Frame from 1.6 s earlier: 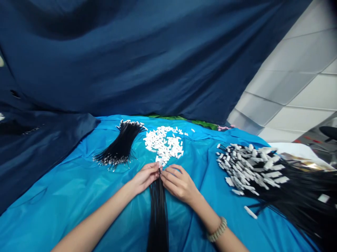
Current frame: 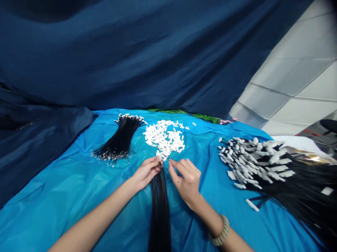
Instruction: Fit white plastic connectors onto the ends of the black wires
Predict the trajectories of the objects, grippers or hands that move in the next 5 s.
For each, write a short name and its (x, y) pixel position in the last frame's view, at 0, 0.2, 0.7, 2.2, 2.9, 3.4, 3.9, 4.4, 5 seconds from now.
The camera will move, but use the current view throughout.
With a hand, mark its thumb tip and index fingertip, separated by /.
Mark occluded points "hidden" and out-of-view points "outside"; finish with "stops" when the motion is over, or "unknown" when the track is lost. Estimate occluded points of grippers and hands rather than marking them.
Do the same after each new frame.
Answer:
bundle of long black wires: (161, 208) (161, 208) (161, 208) (160, 207) (161, 213) (161, 216) (161, 218) (160, 218) (161, 213)
right hand: (171, 165)/(168, 163) (171, 165)/(168, 163) (173, 162)/(169, 167) (168, 179)/(168, 170) (170, 172)/(166, 170) (168, 173)/(164, 173) (165, 169)/(163, 167) (188, 152)/(185, 152) (178, 162)/(173, 161)

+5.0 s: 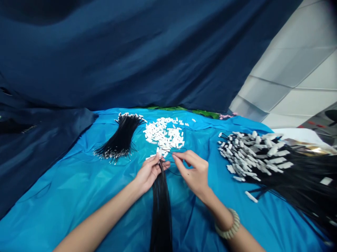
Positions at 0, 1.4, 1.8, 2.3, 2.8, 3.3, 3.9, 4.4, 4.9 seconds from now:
right hand: (176, 157)/(172, 157) (172, 160)/(169, 158) (172, 161)/(170, 162) (172, 161)/(168, 158) (169, 173)/(163, 173) (186, 151)/(185, 150) (189, 151)/(184, 145) (174, 158)/(169, 157) (173, 159)/(169, 159)

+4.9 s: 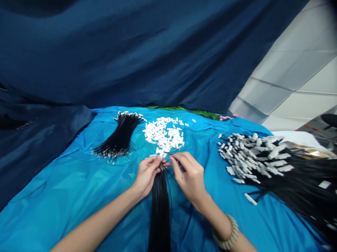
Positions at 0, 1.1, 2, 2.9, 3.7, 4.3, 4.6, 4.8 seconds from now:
right hand: (174, 160)/(170, 159) (173, 160)/(169, 160) (173, 161)/(174, 166) (173, 159)/(174, 164) (172, 160)/(173, 164) (172, 160)/(173, 163) (171, 159)/(172, 163) (170, 164)/(169, 157)

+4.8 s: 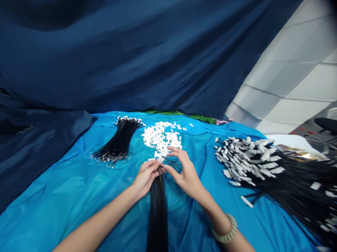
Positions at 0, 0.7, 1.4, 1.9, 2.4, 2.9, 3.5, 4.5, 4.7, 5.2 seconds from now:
white plastic connector: (160, 160) (154, 155) (153, 155) (154, 156) (157, 157) (159, 159) (160, 160) (163, 162) (161, 160) (158, 158)
left hand: (160, 161)/(162, 162) (153, 156)/(156, 156) (154, 156)/(155, 156) (154, 156)/(157, 159) (158, 159)/(160, 160) (159, 161)/(161, 161) (160, 161)/(164, 164) (164, 164)/(166, 166) (162, 162)/(163, 162) (160, 160)/(161, 162)
right hand: (168, 167)/(167, 160) (170, 165)/(166, 164) (164, 176)/(157, 175) (200, 150)/(197, 146) (171, 163)/(166, 162) (170, 164)/(165, 160) (170, 163)/(167, 163) (171, 165)/(165, 166) (168, 172)/(159, 167) (177, 162)/(173, 162)

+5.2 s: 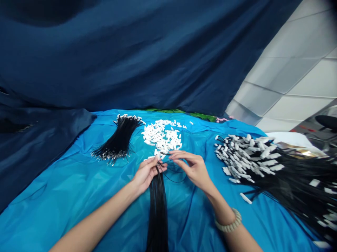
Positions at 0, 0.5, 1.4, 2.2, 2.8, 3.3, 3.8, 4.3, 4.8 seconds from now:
white plastic connector: (158, 155) (159, 156) (157, 155) (158, 155) (159, 155) (163, 158) (164, 159) (157, 154) (156, 153)
left hand: (159, 157)/(161, 160) (160, 158)/(162, 162) (159, 158)/(161, 160) (159, 157)/(161, 159) (159, 158)/(161, 159) (162, 161)/(165, 163) (163, 162)/(166, 164) (158, 156)/(160, 158) (156, 155)/(159, 158)
right hand: (177, 159)/(172, 159) (188, 152)/(186, 149) (173, 160)/(172, 163) (173, 157)/(173, 162) (173, 156)/(173, 162) (170, 163)/(171, 168) (170, 164)/(170, 169) (164, 176)/(166, 162) (172, 165)/(171, 166)

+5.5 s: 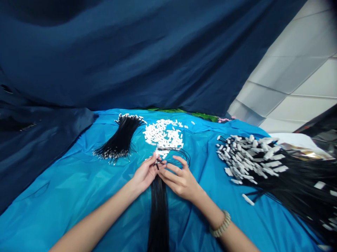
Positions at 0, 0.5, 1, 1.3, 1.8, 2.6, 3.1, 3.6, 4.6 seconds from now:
left hand: (157, 154)/(159, 156) (157, 154)/(158, 156) (156, 154)/(159, 155) (154, 153)/(157, 154) (156, 154)/(159, 157) (160, 157)/(162, 158) (160, 156)/(162, 158) (161, 157)/(162, 159) (163, 158)/(165, 160)
right hand: (164, 176)/(158, 177) (164, 175)/(159, 173) (165, 175)/(159, 170) (173, 168)/(166, 166) (204, 150)/(203, 140) (170, 166)/(166, 162) (170, 166)/(165, 161) (170, 166)/(166, 160) (169, 166)/(166, 164)

